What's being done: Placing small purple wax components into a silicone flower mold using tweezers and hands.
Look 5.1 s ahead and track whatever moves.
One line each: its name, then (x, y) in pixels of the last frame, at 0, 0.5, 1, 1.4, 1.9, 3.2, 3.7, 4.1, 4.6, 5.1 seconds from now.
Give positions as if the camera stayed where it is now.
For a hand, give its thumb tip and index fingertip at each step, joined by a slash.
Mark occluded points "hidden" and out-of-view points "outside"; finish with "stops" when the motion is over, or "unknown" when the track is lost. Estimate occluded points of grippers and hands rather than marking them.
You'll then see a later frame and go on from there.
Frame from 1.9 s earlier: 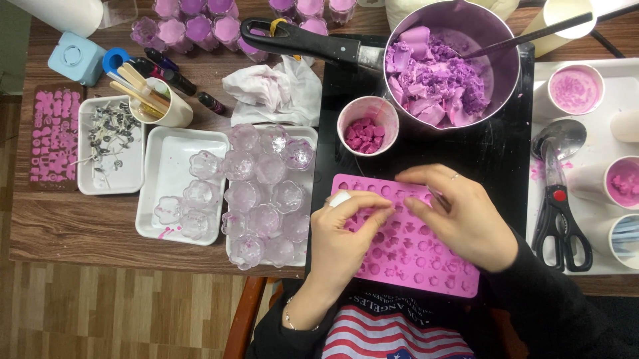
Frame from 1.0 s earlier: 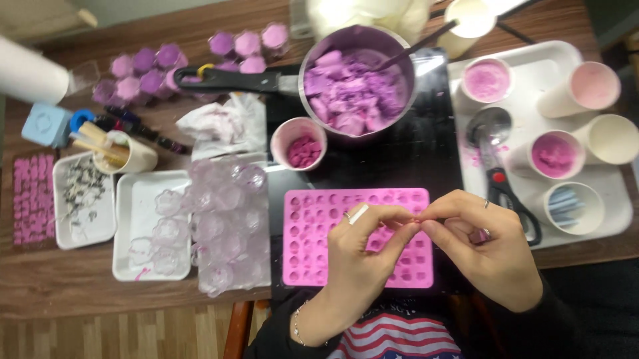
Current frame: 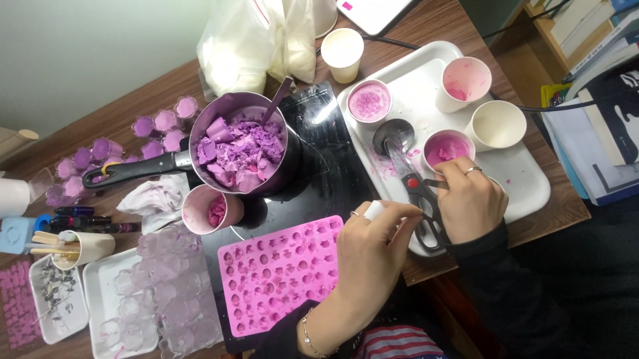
pink silicone mold: (286, 276) (286, 276) (286, 276) (286, 276) (286, 276) (306, 276) (313, 277) stops
paper cup of light pink wax with scraps: (448, 154) (434, 151) (324, 192) (286, 211) (289, 216) (278, 213) stops
curved metal tweezers: (436, 183) (422, 202) (351, 252) (317, 263) (323, 266) (291, 274) (274, 271) (277, 268) (278, 268) (315, 223)
left hand: (418, 221)/(416, 214) (395, 225)/(390, 219) (296, 237)/(284, 232) (273, 233)/(268, 226) (272, 232)/(271, 215) (231, 284)/(214, 268) (236, 286)/(216, 262) (238, 286)/(221, 264) (237, 287)/(217, 263) (236, 287)/(224, 264)
right hand: (437, 175)/(438, 168) (427, 182)/(428, 171) (333, 224)/(330, 213) (305, 241)/(294, 228) (313, 241)/(298, 230) (273, 282)/(277, 267) (268, 282)/(257, 271) (272, 279)/(262, 268) (274, 279)/(264, 271) (299, 235)/(291, 229)

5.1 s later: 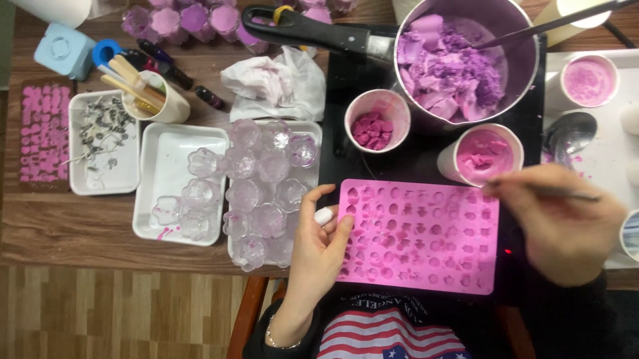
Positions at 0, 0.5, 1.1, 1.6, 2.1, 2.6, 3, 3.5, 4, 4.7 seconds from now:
curved metal tweezers: (547, 189) (535, 182) (485, 239) (417, 231) (417, 232) (416, 232) (412, 239) (418, 233) (543, 190) (446, 249)
left hand: (349, 219)/(334, 188) (353, 221)/(335, 188) (360, 222)/(333, 184) (363, 224)/(329, 181) (364, 224)/(328, 181) (360, 223)/(318, 180) (360, 222)/(313, 180) (359, 223)/(312, 180) (354, 223)/(322, 183) (357, 225)/(334, 192)
right hand: (497, 195)/(492, 184) (502, 174)/(512, 163) (445, 228)/(450, 220) (398, 235)/(395, 222) (398, 237)/(396, 224) (398, 239)/(396, 227) (396, 243)/(393, 231) (403, 238)/(401, 227) (514, 178)/(530, 166) (418, 246)/(421, 235)

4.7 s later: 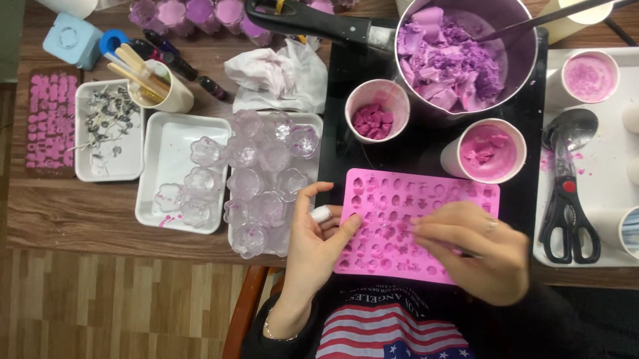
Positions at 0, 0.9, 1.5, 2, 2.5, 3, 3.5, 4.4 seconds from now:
curved metal tweezers: (443, 242) (412, 229) (535, 188) (546, 181) (558, 171) (447, 243) (415, 235) (418, 231)
left hand: (356, 219)/(333, 186) (356, 221)/(326, 183) (352, 218)/(330, 187) (354, 218)/(334, 187) (356, 220)/(337, 189) (361, 227)/(332, 176) (357, 228)/(327, 177) (355, 225)/(314, 177)
right hand: (416, 240)/(418, 228) (399, 237)/(395, 225) (499, 183)/(509, 177) (513, 173)/(527, 160) (525, 167)/(542, 158) (420, 241)/(422, 231) (398, 242)/(398, 231) (406, 240)/(403, 229)

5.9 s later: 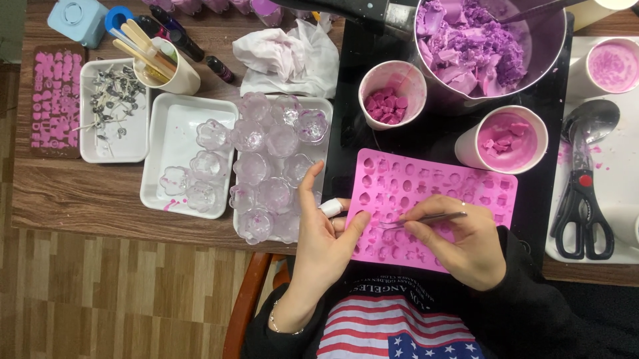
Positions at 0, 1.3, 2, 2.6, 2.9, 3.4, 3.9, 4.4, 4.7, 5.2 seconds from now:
curved metal tweezers: (425, 220) (419, 237) (421, 234) (426, 230) (422, 233) (416, 239) (411, 242) (424, 224) (424, 219) (423, 216)
left hand: (365, 216)/(320, 163) (363, 215)/(322, 168) (363, 216)/(324, 169) (364, 217)/(323, 168) (364, 216)/(323, 168) (365, 217)/(324, 167) (365, 217)/(327, 169) (364, 216)/(329, 169) stops
right hand: (411, 229)/(406, 220) (404, 240)/(404, 230) (403, 241)/(406, 229) (410, 237)/(408, 224) (403, 237)/(405, 226) (400, 238)/(401, 231) (394, 240)/(398, 233) (410, 231)/(408, 218) stops

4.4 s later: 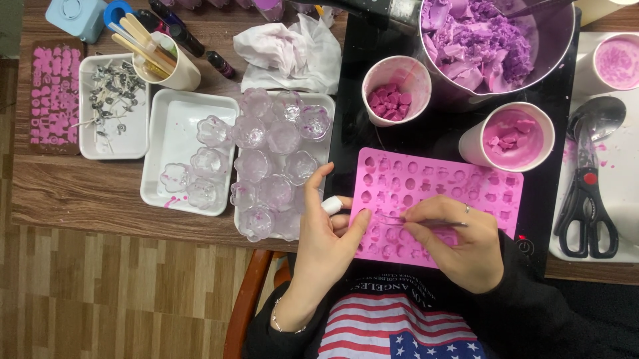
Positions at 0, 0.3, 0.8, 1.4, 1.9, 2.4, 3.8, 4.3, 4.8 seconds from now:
curved metal tweezers: (425, 222) (426, 217) (424, 214) (429, 212) (426, 213) (430, 213) (431, 210) (412, 231) (408, 238)
left hand: (365, 214)/(329, 166) (365, 214)/(331, 165) (366, 213)/(333, 166) (365, 213)/(332, 165) (368, 214)/(332, 165) (368, 214)/(331, 164) (358, 208)/(343, 169) (366, 217)/(360, 213) (368, 220)/(369, 206)
right hand: (411, 229)/(409, 216) (412, 224)/(408, 214) (412, 224)/(408, 212) (418, 222)/(413, 210) (414, 223)/(408, 212) (418, 224)/(412, 213) (420, 219)/(414, 208) (397, 239)/(396, 228) (395, 243)/(392, 235)

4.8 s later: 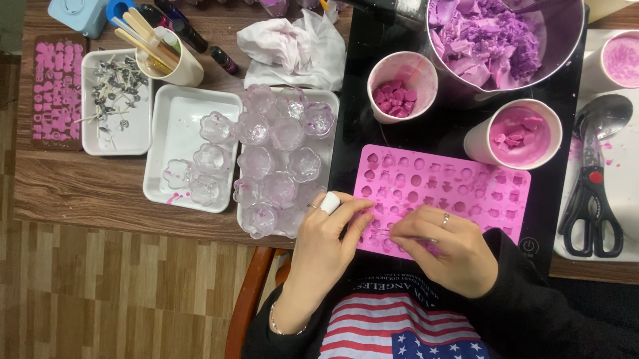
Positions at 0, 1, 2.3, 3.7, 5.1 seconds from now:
curved metal tweezers: (409, 236) (407, 244) (411, 233) (411, 228) (420, 222)
left hand: (369, 218)/(371, 204) (365, 223)/(362, 208) (371, 229)/(365, 214) (363, 230)/(361, 211) (370, 225)/(364, 203)
right hand: (396, 241)/(393, 233) (402, 247)/(398, 239) (398, 235)/(399, 227) (399, 229)/(399, 223) (408, 227)/(406, 216)

